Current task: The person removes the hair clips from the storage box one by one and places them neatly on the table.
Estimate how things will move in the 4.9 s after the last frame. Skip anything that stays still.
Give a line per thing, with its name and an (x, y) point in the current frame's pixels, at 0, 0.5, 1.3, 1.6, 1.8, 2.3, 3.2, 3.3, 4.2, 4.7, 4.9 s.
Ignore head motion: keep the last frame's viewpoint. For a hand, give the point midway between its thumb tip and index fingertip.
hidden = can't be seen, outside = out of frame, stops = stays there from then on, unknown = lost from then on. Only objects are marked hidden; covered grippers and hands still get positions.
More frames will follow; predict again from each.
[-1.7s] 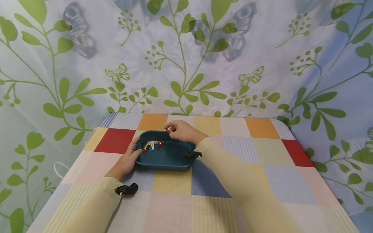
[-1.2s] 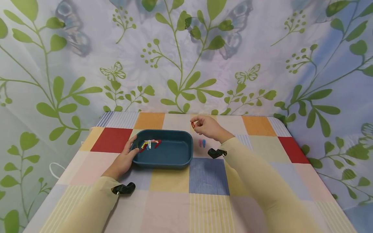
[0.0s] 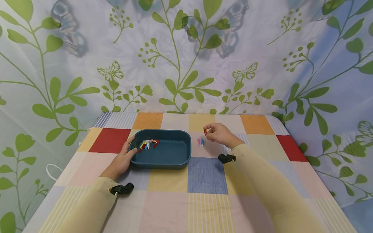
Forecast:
red hair clip: (206, 132) (206, 135) (205, 139) (205, 139) (206, 139) stops
right hand: (208, 133) (209, 137) (208, 141) (207, 142) (207, 142) (209, 142) (209, 143) (209, 143) (209, 143) (207, 132) (200, 128)

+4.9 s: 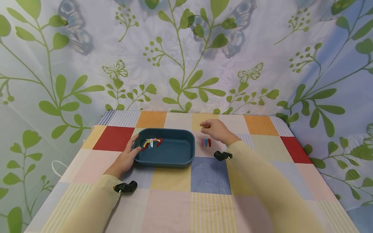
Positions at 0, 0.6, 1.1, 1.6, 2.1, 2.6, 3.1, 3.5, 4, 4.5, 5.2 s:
right hand: (204, 128) (183, 129) (174, 131) (168, 134) (164, 138) (162, 141) (160, 143) (158, 144) (159, 145) stops

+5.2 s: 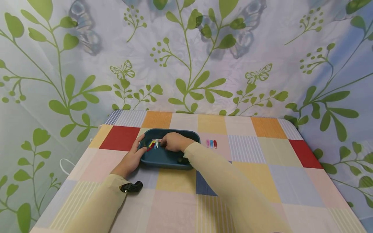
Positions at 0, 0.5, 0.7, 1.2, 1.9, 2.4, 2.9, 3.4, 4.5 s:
dark red hair clip: hidden hidden (163, 141) (167, 135) (187, 125) (206, 126) (218, 132) (220, 139) (219, 142)
right hand: (165, 148) (166, 146) (165, 143) (166, 138) (188, 126) (208, 126) (219, 133) (222, 139) (221, 143)

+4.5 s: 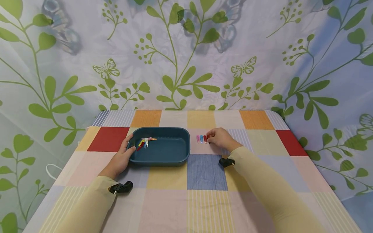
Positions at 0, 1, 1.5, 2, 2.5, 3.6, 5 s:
right hand: (210, 139) (211, 139) (211, 140) (211, 140) (211, 141) (199, 124) (149, 134)

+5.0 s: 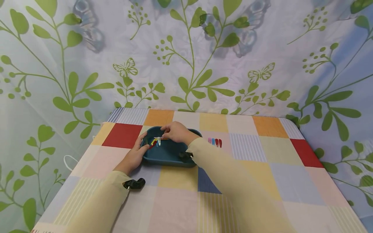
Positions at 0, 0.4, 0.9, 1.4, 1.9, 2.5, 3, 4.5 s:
right hand: (163, 133) (162, 134) (162, 137) (160, 141) (161, 145) stops

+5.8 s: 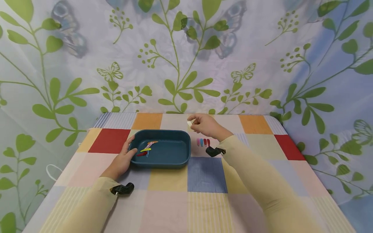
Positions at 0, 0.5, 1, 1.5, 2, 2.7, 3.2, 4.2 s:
white hair clip: (190, 124) (207, 129) (213, 136) (213, 139) stops
right hand: (191, 124) (209, 130) (215, 137) (216, 140) (215, 141) stops

